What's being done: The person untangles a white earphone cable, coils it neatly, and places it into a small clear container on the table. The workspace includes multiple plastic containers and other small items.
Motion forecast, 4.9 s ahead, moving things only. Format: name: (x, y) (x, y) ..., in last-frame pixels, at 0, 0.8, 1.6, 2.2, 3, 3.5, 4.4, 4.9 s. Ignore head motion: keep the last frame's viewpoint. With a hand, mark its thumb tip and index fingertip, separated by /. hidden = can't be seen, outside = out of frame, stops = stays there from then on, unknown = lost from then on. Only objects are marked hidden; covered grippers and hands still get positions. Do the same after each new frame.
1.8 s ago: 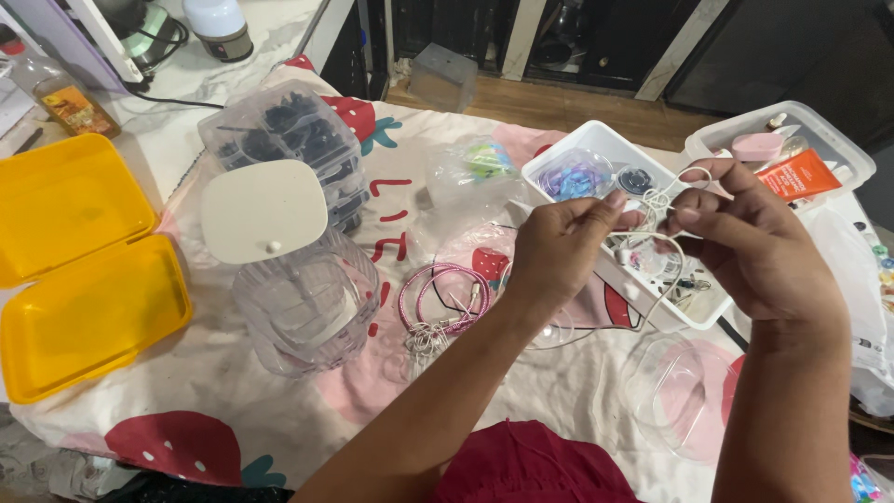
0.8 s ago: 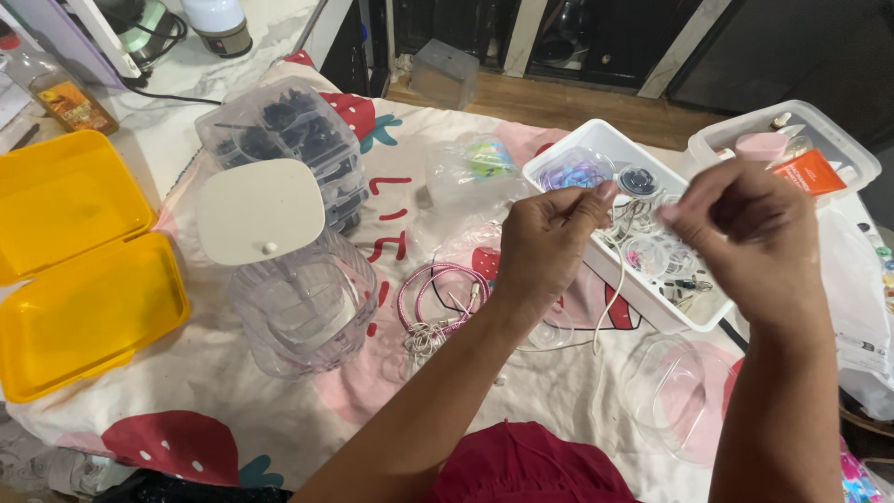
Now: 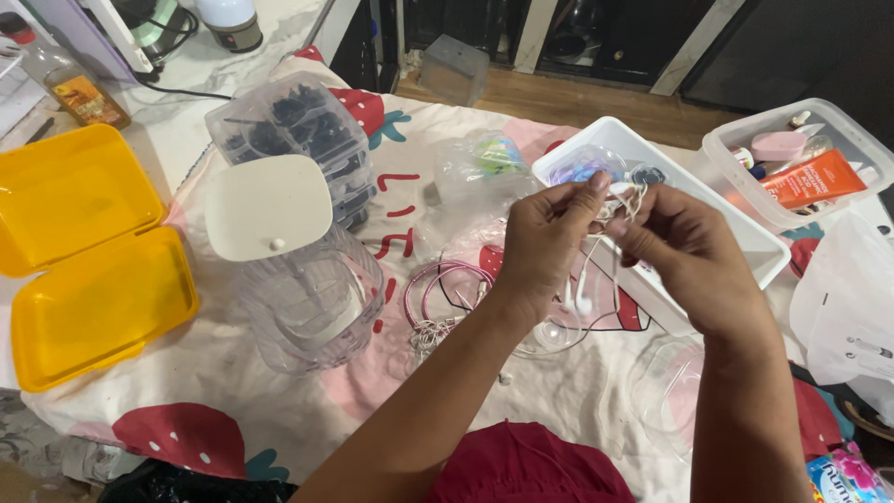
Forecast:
white earphone cable: (615, 217) (641, 217) (637, 209) (645, 211) (630, 209) (644, 211) (655, 212) (617, 219)
left hand: (605, 182)/(616, 208) (645, 240)/(630, 243) (611, 203)/(619, 212) (623, 201)/(635, 199) (634, 227)/(617, 219) (651, 229)/(631, 222) (600, 197)/(609, 172) (615, 199)/(606, 178)
right hand: (616, 227)/(619, 230) (664, 211)/(675, 199) (671, 239)/(658, 228) (672, 241)/(680, 222) (643, 227)/(656, 209) (651, 238)/(658, 215) (705, 208)/(723, 189) (638, 237)/(635, 230)

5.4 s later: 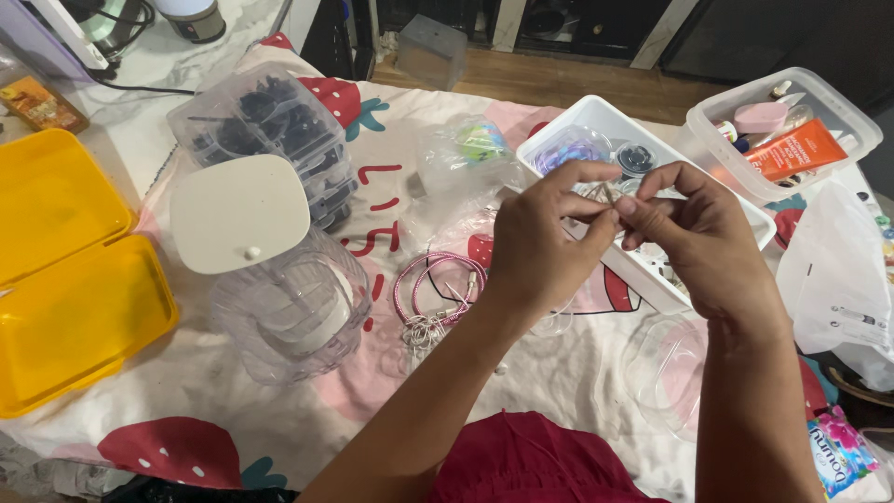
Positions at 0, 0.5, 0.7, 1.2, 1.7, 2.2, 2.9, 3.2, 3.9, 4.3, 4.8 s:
white earphone cable: (608, 203) (599, 205) (604, 204) (626, 199) (657, 204) (621, 211) (579, 221) (592, 222) (610, 220) (617, 219) (645, 221)
left hand: (614, 215)/(610, 171) (590, 210)/(589, 168) (591, 212)/(588, 176) (577, 200)/(572, 190) (644, 202)/(638, 216) (578, 166)/(581, 178) (560, 163)/(586, 183) (567, 169)/(591, 188) (585, 171)/(605, 187) (591, 162)/(613, 177) (607, 163)/(638, 178)
right hand: (630, 207)/(637, 200) (646, 206)/(658, 194) (637, 197)/(665, 190) (749, 176)/(737, 143) (714, 201)/(712, 154) (717, 226)/(683, 191) (726, 193)/(722, 168) (714, 191)/(709, 168) (711, 192)/(706, 170) (709, 196)/(701, 176) (693, 227)/(680, 214)

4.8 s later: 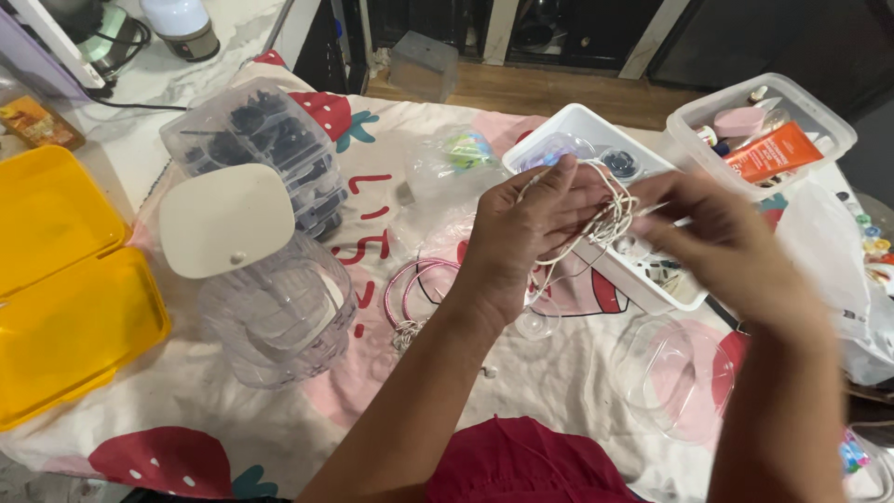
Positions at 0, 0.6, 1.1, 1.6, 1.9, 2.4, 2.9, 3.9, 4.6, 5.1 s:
white earphone cable: (603, 217) (615, 218) (616, 214) (639, 236) (636, 210) (624, 220) (649, 234) (604, 217) (601, 206) (599, 205)
left hand: (564, 163)/(596, 177) (563, 171)/(597, 188) (586, 207)/(580, 197) (613, 239)/(608, 225) (603, 221)/(561, 217) (570, 215)/(547, 221) (610, 220)/(589, 212) (600, 195)/(613, 189) (605, 210)/(607, 174) (601, 213)/(609, 197)
right hand: (652, 221)/(639, 210) (647, 213)/(637, 209) (667, 197)/(647, 228) (704, 176)/(712, 172) (695, 189)/(698, 165) (666, 221)/(669, 186) (703, 183)/(692, 174) (626, 265)/(620, 241) (650, 246)/(650, 216) (620, 218)/(628, 209)

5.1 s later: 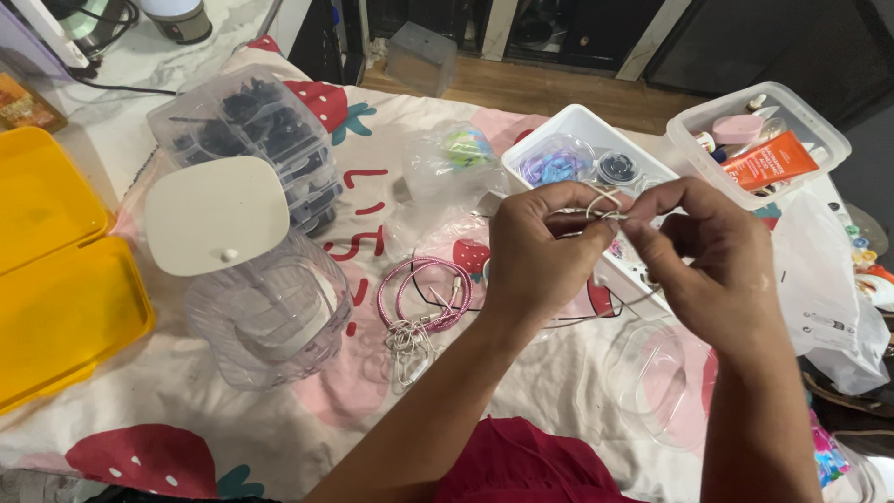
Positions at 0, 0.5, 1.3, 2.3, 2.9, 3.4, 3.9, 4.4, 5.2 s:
white earphone cable: (609, 214) (606, 222) (599, 212) (625, 236) (642, 221) (643, 229) (622, 218) (616, 222) (707, 198)
left hand: (612, 222)/(620, 206) (599, 234)/(588, 198) (606, 206)/(615, 215) (623, 250)/(573, 206) (607, 210)/(584, 221) (585, 214)/(576, 223) (563, 183)/(575, 195) (597, 224)/(561, 233) (622, 207)/(607, 190)
right hand: (630, 228)/(639, 219) (657, 212)/(665, 213) (661, 217)/(645, 211) (678, 217)/(685, 214) (702, 200)/(700, 204) (766, 178)/(757, 180) (739, 202)/(760, 175) (674, 188)/(654, 164) (757, 178)/(782, 128)

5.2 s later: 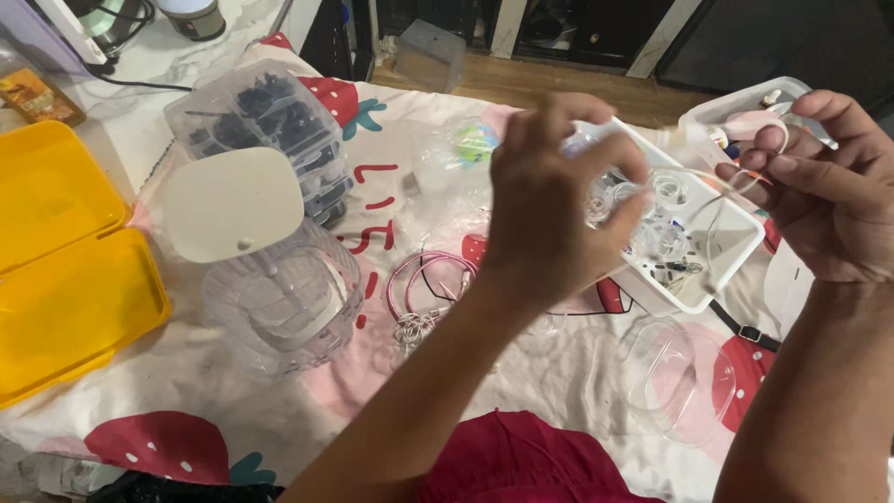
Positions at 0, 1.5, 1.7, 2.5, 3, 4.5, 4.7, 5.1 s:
white earphone cable: (726, 189) (657, 198) (659, 191) (655, 193) (657, 191) (627, 214) (623, 216) (615, 208)
left hand: (641, 195)/(626, 178) (662, 175)/(668, 178) (654, 173)/(663, 175) (634, 161)/(652, 168) (631, 161)/(644, 169) (676, 192)/(642, 212) (651, 157)/(632, 203) (589, 131)/(619, 155)
right hand: (779, 167)/(807, 115) (668, 197)/(683, 182) (676, 195)/(684, 177) (704, 172)/(736, 154) (692, 168)/(702, 168) (664, 192)/(665, 193) (650, 210)/(652, 199) (654, 227)/(645, 207)

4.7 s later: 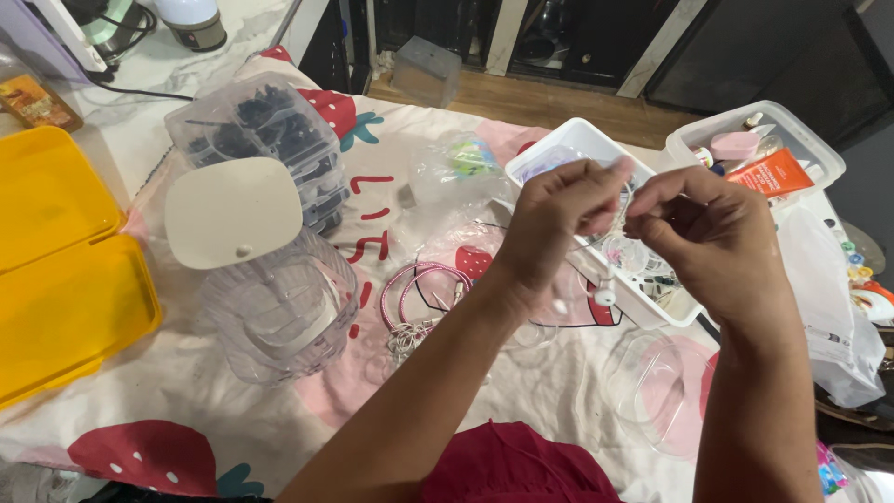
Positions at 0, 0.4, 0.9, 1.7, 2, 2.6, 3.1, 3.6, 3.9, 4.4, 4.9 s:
white earphone cable: (615, 226) (607, 219) (619, 241) (629, 223) (645, 232) (667, 234) (648, 218) (638, 239) (644, 229) (621, 222) (672, 191)
left hand: (641, 170)/(623, 214) (583, 145)/(610, 168) (634, 186)/(614, 214) (620, 192)/(594, 223) (625, 207)/(615, 233) (667, 206)/(669, 223) (616, 195)/(603, 186) (613, 203)/(592, 220) (627, 206)/(599, 210) (620, 206)/(579, 203) (571, 270)/(552, 236)
right hand: (640, 221)/(642, 211) (645, 238)/(635, 218) (646, 232)/(643, 209) (686, 182)/(672, 185) (693, 177)/(682, 186) (708, 162)/(694, 185) (755, 160)/(732, 180) (828, 163)/(789, 211) (691, 200)/(689, 197) (650, 188)/(641, 192) (717, 149)/(702, 156)

